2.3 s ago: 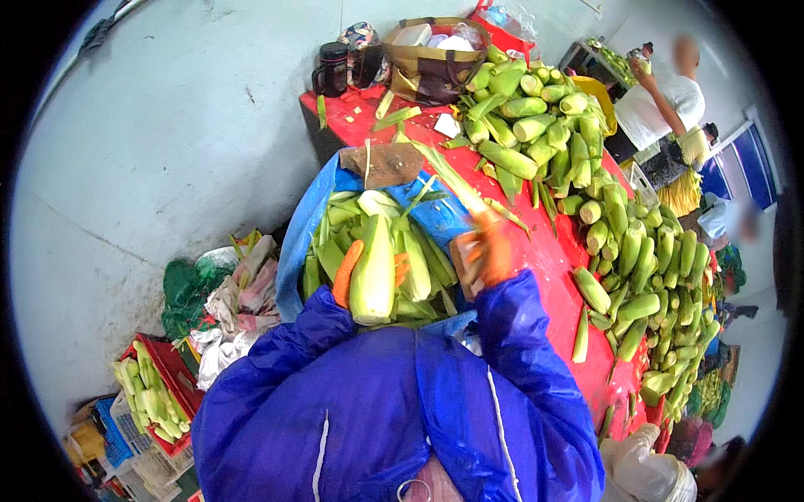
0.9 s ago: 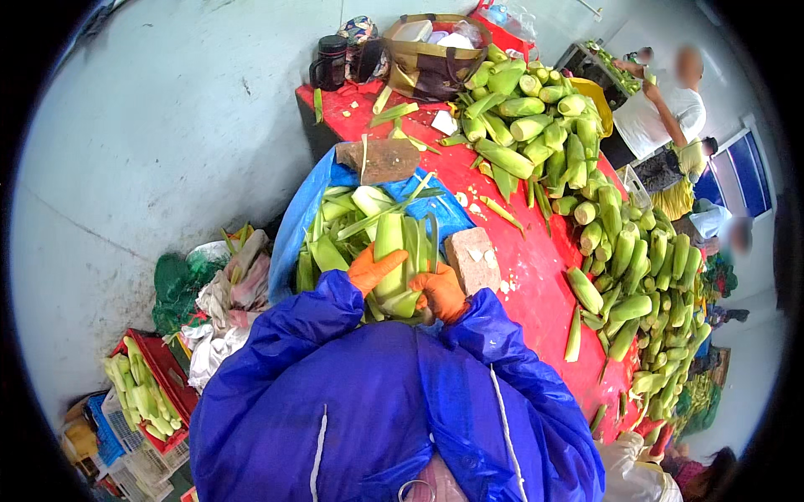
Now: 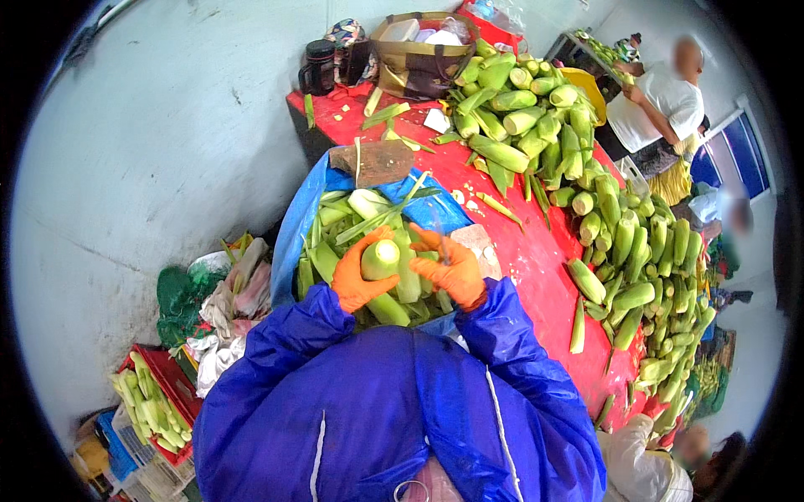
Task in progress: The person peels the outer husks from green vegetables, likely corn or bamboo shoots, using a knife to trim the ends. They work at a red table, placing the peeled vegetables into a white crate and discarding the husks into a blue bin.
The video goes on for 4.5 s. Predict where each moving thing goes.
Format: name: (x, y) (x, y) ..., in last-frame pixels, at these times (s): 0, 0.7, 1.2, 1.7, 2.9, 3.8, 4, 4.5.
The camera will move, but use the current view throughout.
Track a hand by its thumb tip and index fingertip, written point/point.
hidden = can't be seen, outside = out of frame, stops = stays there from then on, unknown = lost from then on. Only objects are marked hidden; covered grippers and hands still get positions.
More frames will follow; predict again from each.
small knife: hidden hidden (575, 263) hidden (395, 260) hidden hidden (421, 252)
ear of corn: (381, 259) (543, 383) hidden hidden hidden hidden hidden hidden
ear of corn: (585, 281) (585, 281) (585, 280) (582, 259) (383, 259) (378, 276) (366, 277) (393, 276)
strip of corn husk: hidden hidden hidden hidden hidden (405, 242) (470, 204) (422, 180)
left hand: (397, 279)/(384, 232) (439, 261)/(445, 241) (426, 243)/(427, 228) (424, 234)/(423, 222) (368, 230)/(395, 235) (364, 236)/(399, 244) (351, 246)/(391, 256) (400, 251)/(408, 247)
right hand: (413, 265)/(420, 232) (551, 378)/(562, 373) (570, 282)/(585, 273) (582, 257)/(584, 254) (396, 278)/(401, 239) (434, 230)/(433, 227) (508, 201)/(499, 211) (402, 273)/(405, 276)

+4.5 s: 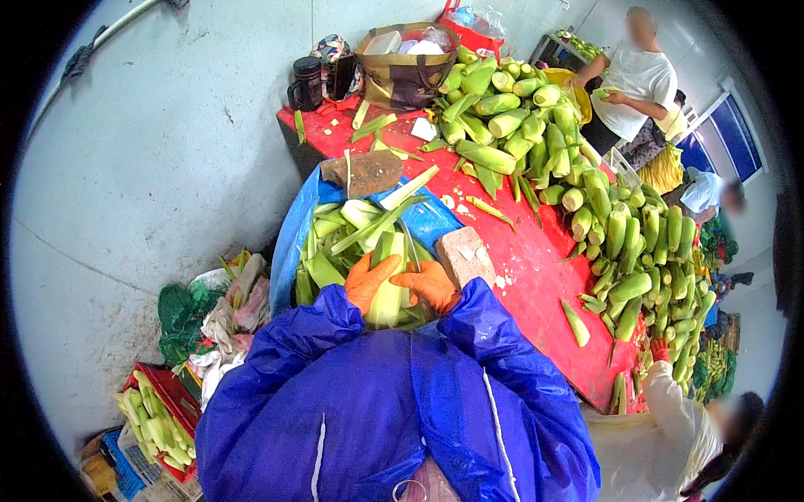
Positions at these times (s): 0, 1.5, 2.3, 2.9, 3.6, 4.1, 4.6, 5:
small knife: (413, 257) hidden hidden (455, 155) (469, 190) (398, 274) (383, 271) (370, 268)
ear of corn: (387, 281) (393, 264) hidden hidden hidden hidden hidden hidden
ear of corn: (486, 157) (486, 157) (486, 157) (488, 162) (433, 206) (375, 258) (370, 260) (364, 266)
left hand: (392, 256)/(400, 253) (404, 286)/(394, 233) (425, 248)/(428, 237) (333, 296)/(324, 285) (387, 205)/(409, 206) (355, 236)/(382, 233) (351, 242)/(372, 237) (343, 244)/(372, 239)
right hand: (396, 279)/(399, 282) (400, 280)/(412, 237) (573, 319)/(570, 319) (467, 165)/(475, 150) (461, 186)/(447, 201) (419, 281)/(411, 234) (391, 284)/(389, 244) (370, 275)/(362, 240)

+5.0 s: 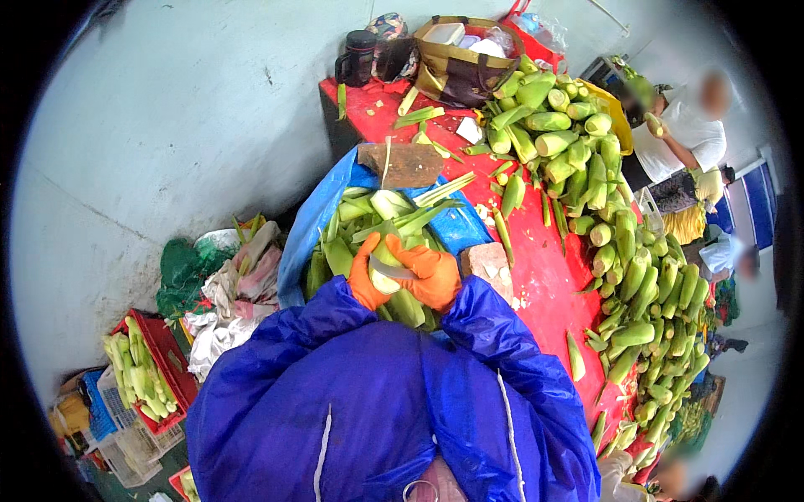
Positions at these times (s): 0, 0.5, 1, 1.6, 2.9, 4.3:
small knife: (393, 270) (391, 252) hidden hidden hidden hidden
ear of corn: (386, 264) (381, 264) (357, 267) hidden (363, 247) (387, 270)
left hand: (368, 236)/(398, 237) (365, 239)/(390, 239) (341, 252)/(384, 245) (361, 259)/(354, 246) (387, 253)/(370, 232) (398, 263)/(395, 235)
right hand: (391, 276)/(390, 240) (397, 252)/(397, 242) (448, 206)/(442, 217) (375, 250)/(379, 256) (430, 234)/(446, 215) (435, 241)/(433, 248)

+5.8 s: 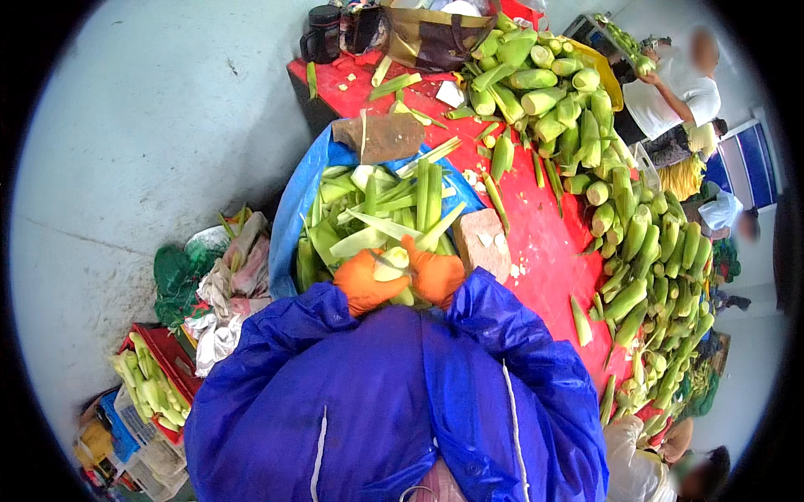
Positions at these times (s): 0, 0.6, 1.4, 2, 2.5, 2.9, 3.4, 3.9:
small knife: (391, 264) (385, 270) hidden hidden (557, 382) (542, 363) (570, 173) hidden
ear of corn: (392, 264) (390, 269) (382, 270) (383, 268) (514, 363) hidden hidden hidden
left hand: (406, 282)/(392, 261) (404, 289)/(401, 276) (394, 289)/(382, 264) (397, 285)/(391, 248) (450, 298)/(477, 262) (440, 278)/(450, 250) (374, 262)/(370, 240) (338, 321)/(329, 304)
right hand: (412, 276)/(406, 237) (409, 276)/(405, 241) (413, 276)/(411, 253) (420, 265)/(420, 250) (518, 373)/(532, 369) (530, 353)/(516, 340) (556, 173)/(548, 173) (512, 115)/(520, 98)

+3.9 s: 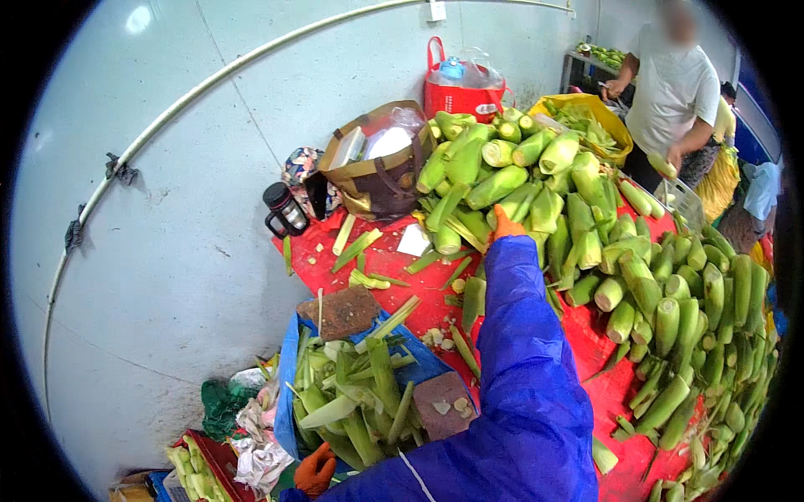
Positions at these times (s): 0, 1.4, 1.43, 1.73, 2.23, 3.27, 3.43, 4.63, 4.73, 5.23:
small knife: hidden (354, 422) (355, 423) (334, 429) (357, 421) (401, 400) (395, 406) (377, 389) (373, 395) (353, 421)
ear of corn: (514, 205) (336, 423) (335, 424) (338, 434) (314, 444) (345, 430) (337, 421) (292, 409) (299, 412) (336, 428)
strip of corn husk: hidden hidden hidden hidden (402, 373) (347, 350) stops
left hand: (328, 462)/(324, 448) (332, 397)/(348, 394) (331, 398)/(346, 395) (337, 403)/(362, 396) (312, 412)/(352, 412) (350, 421)/(359, 390) (358, 427)/(359, 387) (325, 418)/(320, 377) (332, 420)/(328, 381) (361, 442)/(363, 417)
right hand: (494, 232)/(499, 207) (356, 442)/(359, 402) (355, 443)/(360, 404) (337, 445)/(335, 415) (436, 365)/(430, 372) (387, 427)/(388, 424) (377, 432)/(376, 429) (350, 408)/(368, 379) (329, 419)/(337, 387) (372, 435)/(370, 402)

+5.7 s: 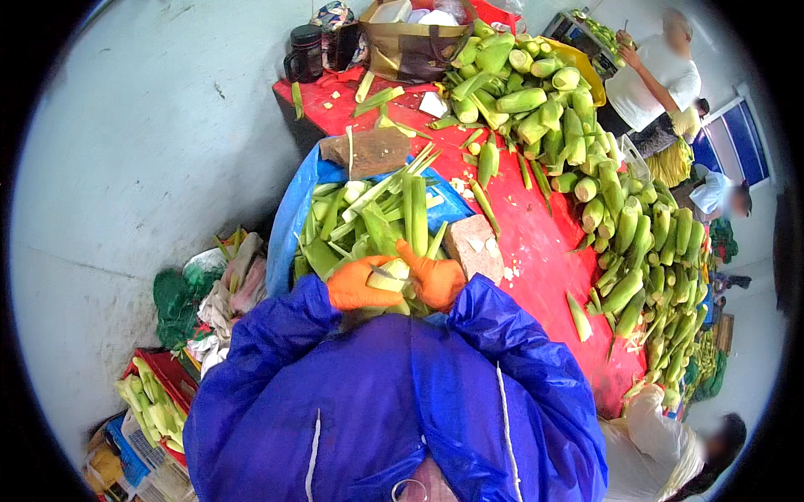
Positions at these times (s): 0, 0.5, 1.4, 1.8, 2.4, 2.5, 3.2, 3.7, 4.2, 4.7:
small knife: (391, 276) (397, 276) (384, 283) (405, 278) (437, 271) (451, 270) (537, 266) (583, 263) hidden hidden
ear of corn: (388, 276) (396, 279) (390, 280) (373, 282) (375, 280) (381, 282) (536, 398) hidden hidden hidden
left hand: (396, 299)/(398, 273) (411, 296)/(399, 273) (396, 303)/(402, 287) (390, 298)/(380, 277) (391, 297)/(378, 270) (397, 297)/(385, 269) (434, 306)/(456, 275) (408, 277)/(411, 252) (366, 304)/(355, 284) (376, 291)/(368, 273)
right hand: (411, 284)/(403, 243) (417, 284)/(417, 249) (400, 291)/(400, 257) (418, 281)/(417, 255) (422, 282)/(422, 267) (403, 282)/(412, 264) (541, 404)/(546, 405) (570, 260)/(564, 259) (547, 184)/(544, 195) (558, 189)/(549, 199)

